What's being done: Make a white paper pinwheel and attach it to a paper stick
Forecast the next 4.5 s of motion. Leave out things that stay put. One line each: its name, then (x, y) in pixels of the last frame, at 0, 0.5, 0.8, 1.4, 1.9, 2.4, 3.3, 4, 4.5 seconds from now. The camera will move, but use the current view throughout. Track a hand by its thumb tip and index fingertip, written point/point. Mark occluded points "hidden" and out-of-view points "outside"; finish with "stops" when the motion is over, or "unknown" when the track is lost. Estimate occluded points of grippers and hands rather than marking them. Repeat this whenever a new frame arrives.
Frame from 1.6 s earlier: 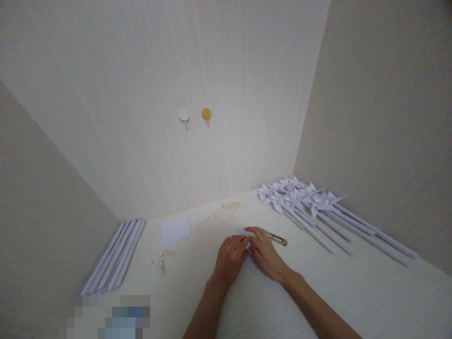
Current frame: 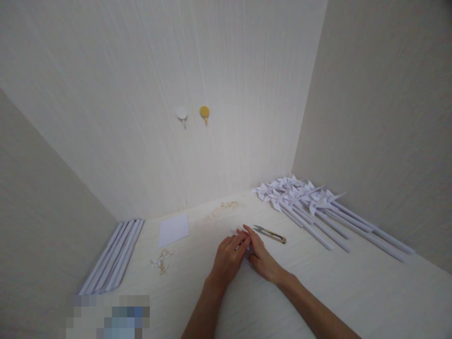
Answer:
left hand: (246, 246)/(252, 239) (237, 240)/(239, 232) (236, 240)/(236, 234) (241, 243)/(239, 240) (243, 246)/(243, 241) (246, 247)/(244, 243) (246, 247)/(244, 248) stops
right hand: (254, 260)/(242, 227) (257, 251)/(250, 220) (247, 247)/(249, 221) (250, 246)/(247, 233) stops

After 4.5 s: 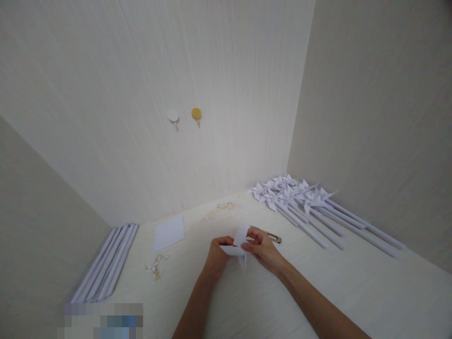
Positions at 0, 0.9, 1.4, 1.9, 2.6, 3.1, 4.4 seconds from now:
left hand: (240, 247)/(237, 249) (240, 247)/(237, 249) (241, 248)/(235, 250) (240, 248)/(239, 248) (242, 249)/(243, 247) (242, 250)/(244, 249) (238, 247)/(238, 239)

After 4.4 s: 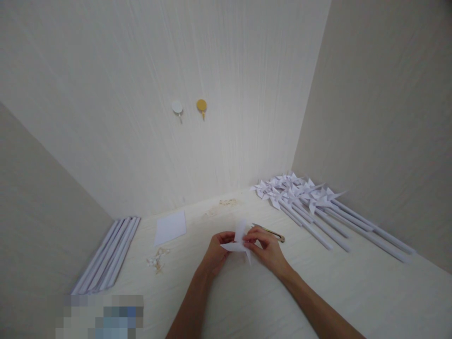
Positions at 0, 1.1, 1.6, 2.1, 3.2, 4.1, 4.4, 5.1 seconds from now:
white paper pinwheel head: (239, 243) (239, 241) (239, 237) (238, 239) (247, 233) (253, 233) stops
square white paper sheet: (170, 227) (170, 227) (170, 227) (170, 227) (170, 227) (146, 229) (140, 230) (142, 233)
left hand: (241, 244)/(241, 236) (235, 231)/(242, 233) (243, 242)/(238, 232) (243, 244)/(237, 233) (245, 238)/(237, 228) unknown

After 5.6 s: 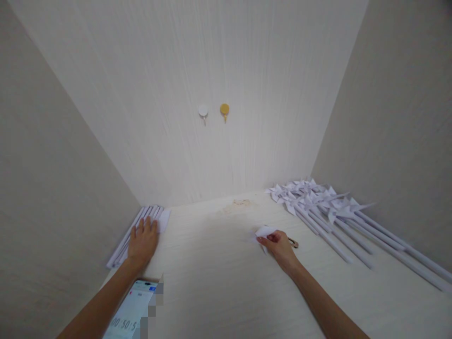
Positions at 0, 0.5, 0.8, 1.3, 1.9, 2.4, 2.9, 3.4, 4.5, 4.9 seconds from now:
white paper pinwheel head: (264, 233) (264, 233) (263, 233) (264, 232) (265, 233) (290, 227) (328, 231) (328, 231) (317, 229) (313, 225)
rolled white paper stick: hidden hidden hidden (141, 231) (157, 212) (247, 240) (288, 257) (304, 270) (309, 274) (310, 274)
left hand: (153, 232)/(155, 223) (154, 229)/(153, 226) (149, 222)/(151, 225) (149, 216)/(152, 219) (167, 201)/(169, 198) (257, 225)/(259, 212) (293, 226)/(298, 229) (311, 246)/(310, 247) (320, 251)/(309, 233) (320, 251)/(311, 234)
right hand: (257, 239)/(257, 236) (257, 239)/(257, 236) (256, 239)/(257, 237) (257, 238)/(257, 235) (257, 238)/(256, 235) (289, 230)/(288, 227) (323, 235)/(325, 229) (321, 234)/(323, 231) (325, 238)/(321, 233) (321, 236)/(318, 232)

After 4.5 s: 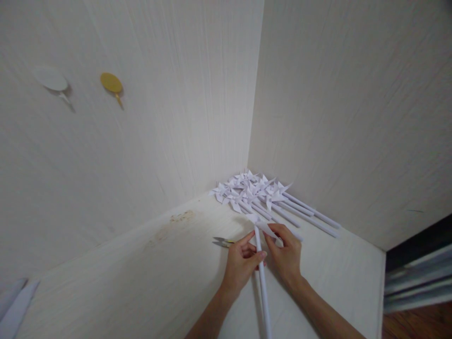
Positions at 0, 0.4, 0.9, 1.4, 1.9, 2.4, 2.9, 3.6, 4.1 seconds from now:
white paper pinwheel head: (261, 225) (257, 223) (256, 225) (254, 225) (252, 224) (252, 219) (251, 222) (242, 214) (230, 213)
rolled white paper stick: (263, 282) (264, 281) (265, 283) (265, 284) (265, 284) (264, 281) (264, 283) (265, 276) (256, 257)
left hand: (268, 251)/(255, 230) (267, 251)/(257, 231) (269, 253)/(261, 234) (268, 253)/(264, 241) (266, 250)/(258, 231) (263, 246)/(249, 225) (265, 248)/(259, 230) (253, 240)/(246, 224) (244, 234)/(242, 229)
right hand: (268, 233)/(265, 229) (265, 233)/(262, 229) (263, 236)/(261, 231) (263, 235)/(259, 232) (262, 236)/(259, 231) (261, 236)/(259, 225) (260, 237)/(256, 229) (264, 239)/(262, 223) (255, 261)/(259, 264)

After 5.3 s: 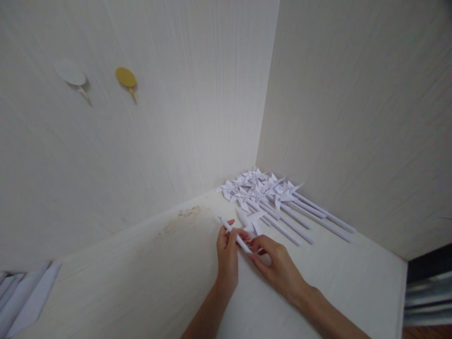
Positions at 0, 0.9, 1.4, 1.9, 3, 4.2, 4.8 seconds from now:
white paper pinwheel head: (251, 220) (254, 226) (249, 228) (246, 231) (241, 227) (235, 226) (248, 229)
rolled white paper stick: (247, 250) (241, 267) (244, 271) (242, 270) (243, 271) (241, 271) (245, 265)
left hand: (236, 228)/(234, 221) (244, 229)/(237, 226) (245, 228)/(241, 231) (243, 229)/(242, 229) (244, 229)/(243, 231) (241, 229)/(238, 235) (244, 228)/(243, 234)
right hand: (253, 252)/(252, 253) (256, 219)/(250, 216) (248, 226)/(241, 218) unknown

